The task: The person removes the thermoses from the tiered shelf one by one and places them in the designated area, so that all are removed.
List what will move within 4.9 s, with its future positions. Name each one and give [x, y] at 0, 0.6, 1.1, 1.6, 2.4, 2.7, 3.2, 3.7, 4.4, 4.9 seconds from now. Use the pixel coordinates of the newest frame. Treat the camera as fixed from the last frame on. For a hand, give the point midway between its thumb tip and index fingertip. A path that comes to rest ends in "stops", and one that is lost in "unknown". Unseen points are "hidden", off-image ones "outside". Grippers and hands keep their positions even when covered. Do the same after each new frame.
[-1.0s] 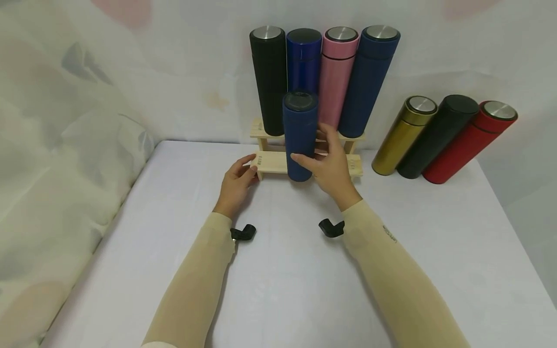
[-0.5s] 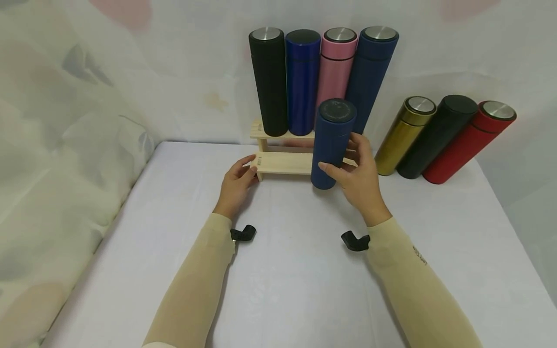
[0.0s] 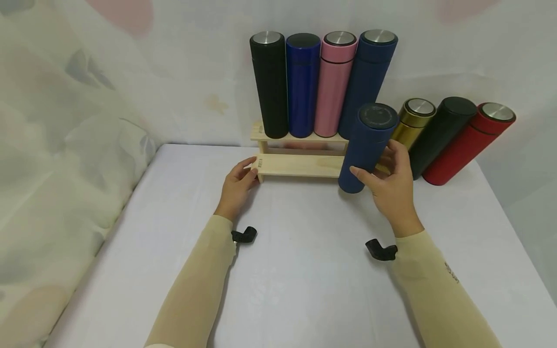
navy thermos with dark lid: [366, 149] [418, 149] [473, 142] [506, 148] [505, 166] [500, 158] [501, 151] stops
right hand: [362, 152] [413, 152] [462, 149] [509, 150] [511, 166] [502, 161] [498, 155] [498, 155] unknown

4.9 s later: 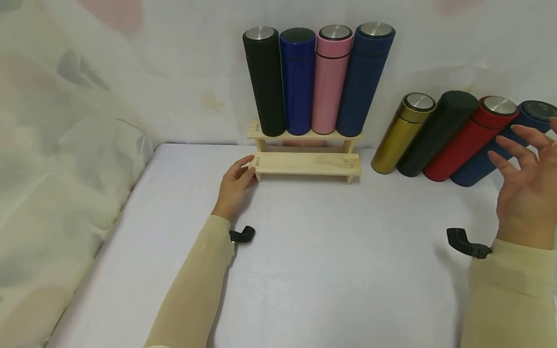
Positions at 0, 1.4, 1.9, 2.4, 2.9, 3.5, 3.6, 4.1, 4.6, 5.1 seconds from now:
navy thermos with silver lid: [363, 80] [363, 80] [363, 80] [363, 80] [364, 80] [364, 80] [364, 79] [364, 85] [368, 97] [377, 118]

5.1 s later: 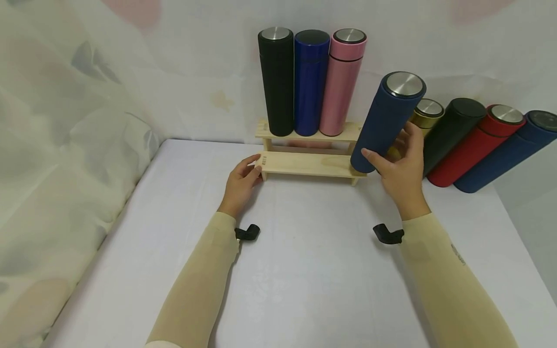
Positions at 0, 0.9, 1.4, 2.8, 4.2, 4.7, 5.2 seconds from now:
navy thermos with silver lid: [386, 122] [422, 148] [422, 159] [415, 160] [421, 164] [428, 162] [428, 162]
right hand: [376, 133] [410, 157] [411, 166] [405, 169] [432, 158] [454, 153] [451, 157]

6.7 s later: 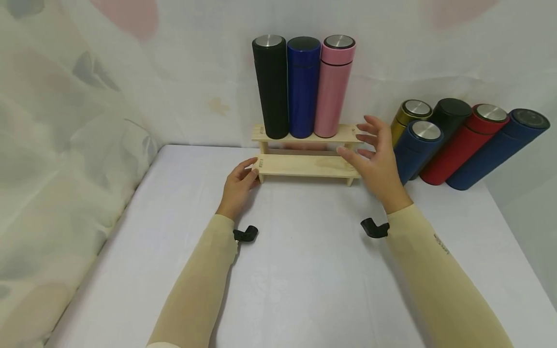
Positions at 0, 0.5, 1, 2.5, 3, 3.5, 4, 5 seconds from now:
pink thermos: [333, 87] [333, 87] [333, 87] [337, 91] [343, 101] [343, 127] [348, 149] [382, 167]
right hand: [348, 131] [339, 111] [332, 96] [331, 95] [336, 107] [337, 132] [343, 155] [376, 176]

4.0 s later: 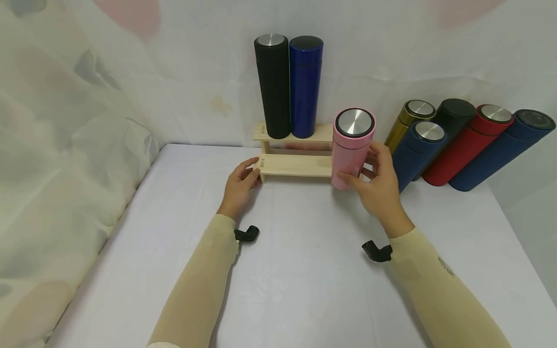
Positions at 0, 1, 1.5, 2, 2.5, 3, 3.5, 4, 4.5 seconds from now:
pink thermos: [351, 150] [385, 168] [432, 158] [456, 153] [484, 147] [468, 157] [450, 165] [447, 166] [445, 165]
right hand: [346, 155] [378, 177] [419, 167] unknown

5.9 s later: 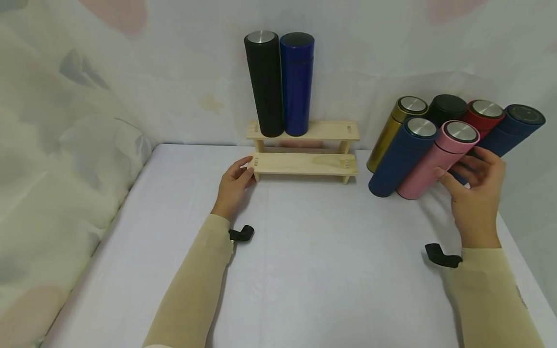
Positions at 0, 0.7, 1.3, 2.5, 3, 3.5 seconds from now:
right hand: [452, 158] [469, 151] [414, 157] [325, 123] [312, 108] [299, 87]

